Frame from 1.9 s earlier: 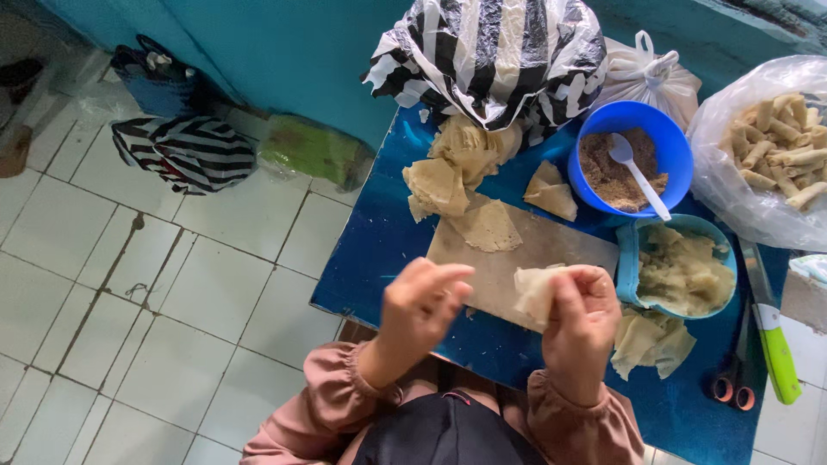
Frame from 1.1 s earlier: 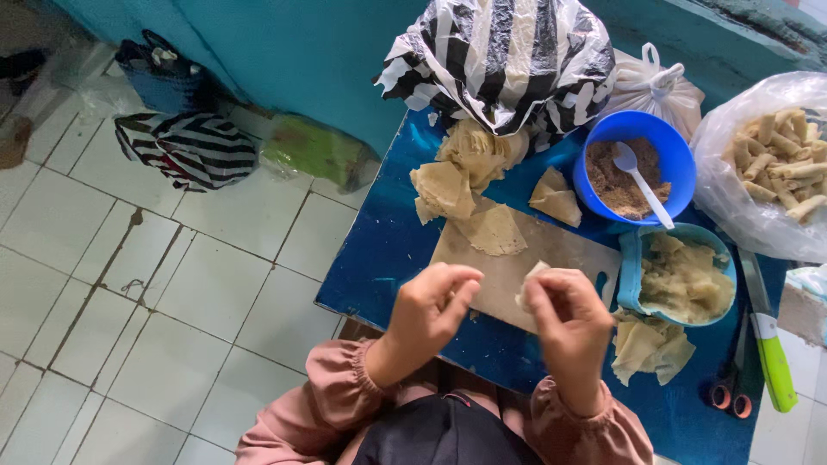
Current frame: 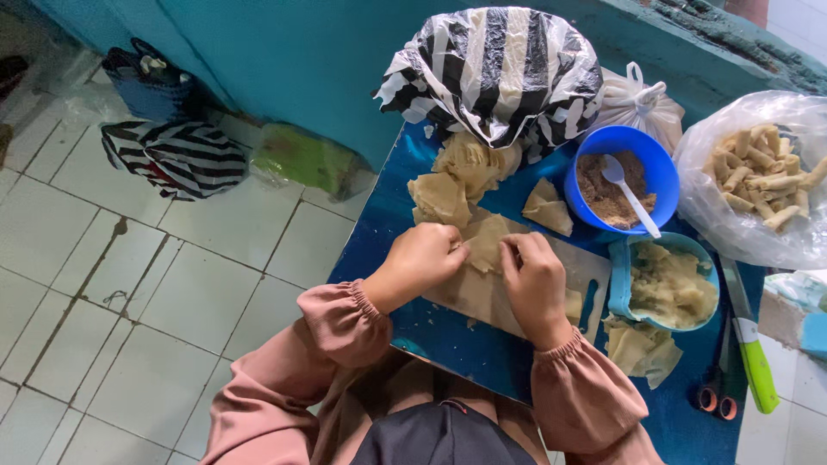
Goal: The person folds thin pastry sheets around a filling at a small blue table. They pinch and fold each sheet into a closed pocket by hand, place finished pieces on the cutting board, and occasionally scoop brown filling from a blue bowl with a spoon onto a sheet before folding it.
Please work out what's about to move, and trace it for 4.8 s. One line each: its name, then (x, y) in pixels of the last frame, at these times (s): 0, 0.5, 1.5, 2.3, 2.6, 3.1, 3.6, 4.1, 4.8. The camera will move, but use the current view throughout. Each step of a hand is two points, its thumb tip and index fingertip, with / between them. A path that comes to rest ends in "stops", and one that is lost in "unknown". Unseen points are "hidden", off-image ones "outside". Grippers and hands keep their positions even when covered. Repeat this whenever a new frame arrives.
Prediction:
small stack of pastry sheets: (458, 297) (451, 287) (492, 305) (478, 310) (436, 314) (453, 343) (467, 333) (512, 325) (493, 320)
torn pastry scrap: (572, 305) (572, 305) (572, 305) (572, 305) (572, 305) (572, 305) (560, 303) (606, 345) (606, 345)
torn pale pastry sheet: hidden hidden hidden (508, 309) (531, 301) (497, 313) (550, 310) (607, 353) (607, 353)
left hand: (467, 249)/(456, 250) (457, 259)/(473, 238) (486, 306)/(490, 265) (466, 306)/(470, 268) (434, 285)/(445, 268) (483, 305)/(500, 297) (460, 281)/(491, 282) (503, 321)/(505, 289) (479, 314)/(481, 280)
right hand: (503, 245)/(506, 240) (478, 271)/(472, 261) (508, 312)/(508, 303) (522, 311)/(517, 300) (547, 300)/(540, 288) (521, 327)/(524, 300) (557, 312)/(569, 295) (573, 367)/(589, 350) (542, 318)/(530, 313)

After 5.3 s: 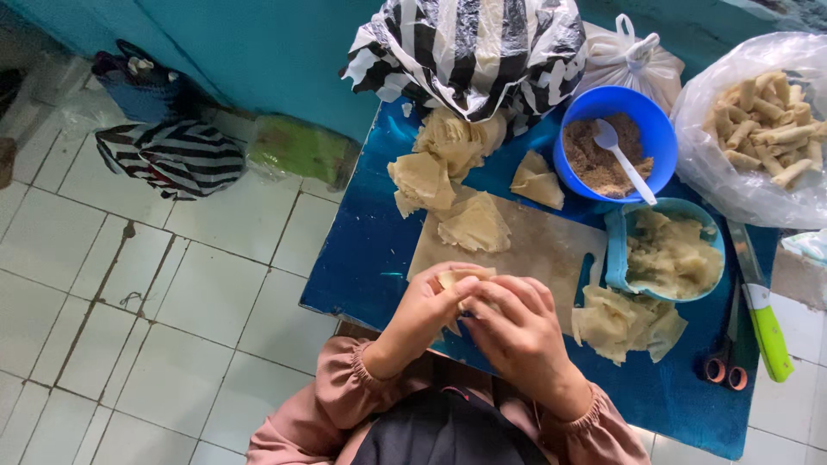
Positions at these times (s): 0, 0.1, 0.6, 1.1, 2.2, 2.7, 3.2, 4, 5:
small stack of pastry sheets: (460, 287) (461, 291) (443, 277) (424, 262) (422, 275) (458, 284) (453, 275) (444, 260) (418, 310)
thin pastry sheet: hidden (477, 289) (478, 256) (463, 238) (471, 224) (471, 224) hidden hidden hidden
thin pastry sheet: hidden hidden hidden hidden (495, 242) (474, 272) (466, 248) hidden hidden
left hand: (469, 277)/(482, 274) (466, 277)/(477, 272) (462, 251)/(459, 243) (420, 226)/(434, 220) (414, 243)/(438, 232) (465, 275)/(476, 267) (458, 257)/(449, 253) (425, 257)/(430, 214) (424, 262)/(449, 267)
right hand: (485, 312)/(487, 296) (495, 297)/(497, 275) (498, 249)/(497, 241) (483, 233)/(488, 231) (515, 251)/(509, 247) (493, 279)/(485, 264) (480, 256)/(489, 252) (449, 273)/(453, 260) (468, 284)/(474, 266)

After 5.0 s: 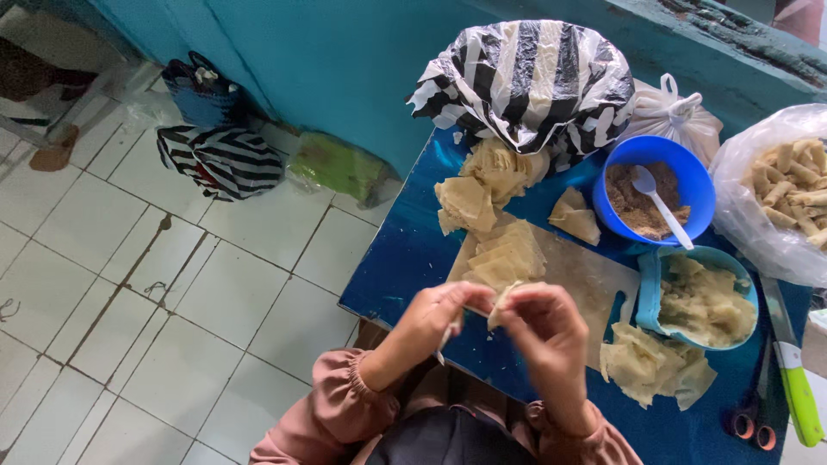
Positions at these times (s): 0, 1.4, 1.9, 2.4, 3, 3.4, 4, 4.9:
small stack of pastry sheets: (448, 333) (455, 285) (483, 316) (493, 334) (477, 315) (483, 354) (479, 302) hidden
thin pastry sheet: (505, 302) (486, 295) hidden hidden hidden hidden hidden hidden
left hand: (459, 287)/(482, 295) (462, 280)/(466, 257) (480, 315)/(488, 269) (491, 358)/(498, 323) (491, 338)/(496, 325) (477, 351)/(478, 335) (464, 305)/(457, 285) (463, 333)/(467, 319)
right hand: (502, 313)/(510, 296) (507, 302)/(509, 297) (503, 322)/(503, 302) (512, 328)/(509, 314) (504, 329)/(499, 323) (504, 338)/(499, 331) (502, 286)/(503, 283) (647, 371)/(670, 354)

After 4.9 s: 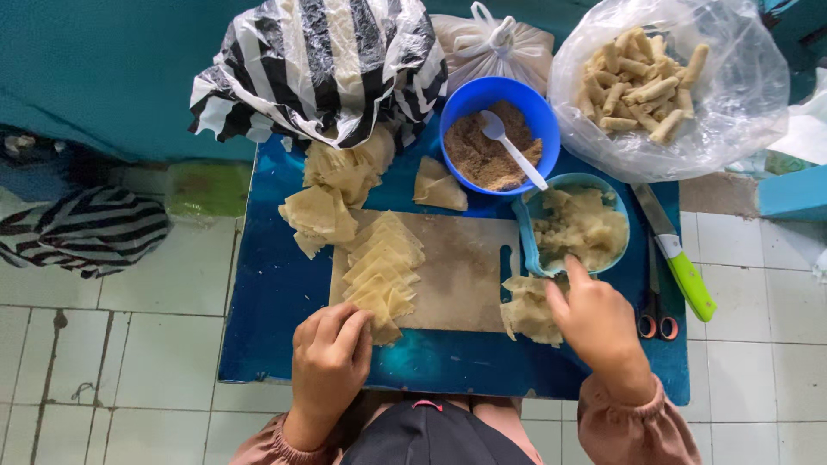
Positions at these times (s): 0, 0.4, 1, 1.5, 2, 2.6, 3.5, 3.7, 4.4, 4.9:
left hand: (367, 326)/(364, 312) (372, 328)/(370, 310) (368, 317)/(364, 296) (369, 311)/(363, 300) (369, 307)/(358, 266) (374, 314)/(365, 266) stops
right hand: (553, 286)/(571, 261) (573, 277)/(569, 262) (432, 328)/(397, 278) (456, 309)/(408, 265) (447, 301)/(382, 275) (451, 257)/(391, 234) (450, 246)/(406, 228) (446, 251)/(394, 245) (442, 204)/(408, 185) (442, 264)/(404, 243)

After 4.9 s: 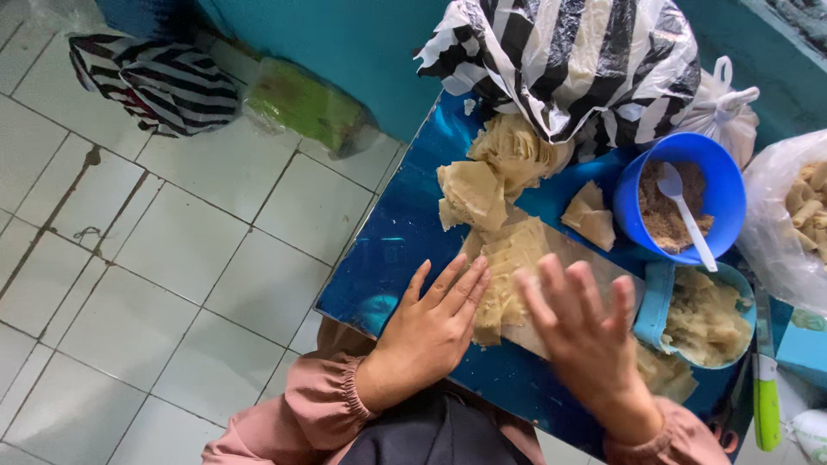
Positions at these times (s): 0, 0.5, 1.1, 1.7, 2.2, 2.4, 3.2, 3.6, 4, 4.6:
triangular pastry wrapper: hidden hidden hidden hidden hidden hidden (479, 286) (533, 315) stops
left hand: (470, 321)/(485, 273) (473, 320)/(485, 274) (474, 321)/(486, 275) (464, 325)/(479, 281) (462, 321)/(476, 277) (464, 315)/(477, 271) (476, 276)/(469, 265) (469, 278)/(466, 269) (463, 280)/(468, 267) (523, 325)/(520, 316)
right hand: (547, 305)/(524, 270) (567, 292)/(528, 257) (569, 288)/(540, 249) (637, 403)/(664, 356) (657, 413)/(661, 365) (615, 406)/(632, 378) (490, 327)/(526, 280) (574, 336)/(606, 299) (613, 366)/(624, 324) (674, 255)/(696, 245)

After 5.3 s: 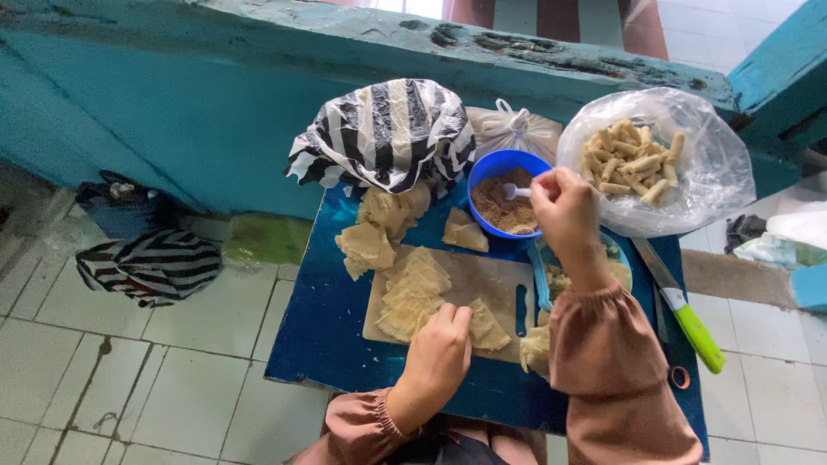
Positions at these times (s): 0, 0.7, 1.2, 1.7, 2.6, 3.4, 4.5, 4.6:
white plastic spoon: (525, 192) (550, 217) (520, 338) (513, 318) (530, 200) stops
left hand: (463, 335)/(465, 322) (457, 330)/(457, 307) (456, 325)/(456, 300) (464, 328)/(464, 302) (470, 347)/(468, 331) (467, 353)/(470, 340) (466, 331)/(463, 322) (464, 330)/(466, 322)
right hand: (536, 189)/(538, 187) (592, 213)/(579, 213) (550, 350)/(540, 341) (542, 350)/(543, 347) (506, 338)/(510, 332) (493, 357)/(487, 341) (489, 335)/(489, 328) (491, 330)/(492, 324)

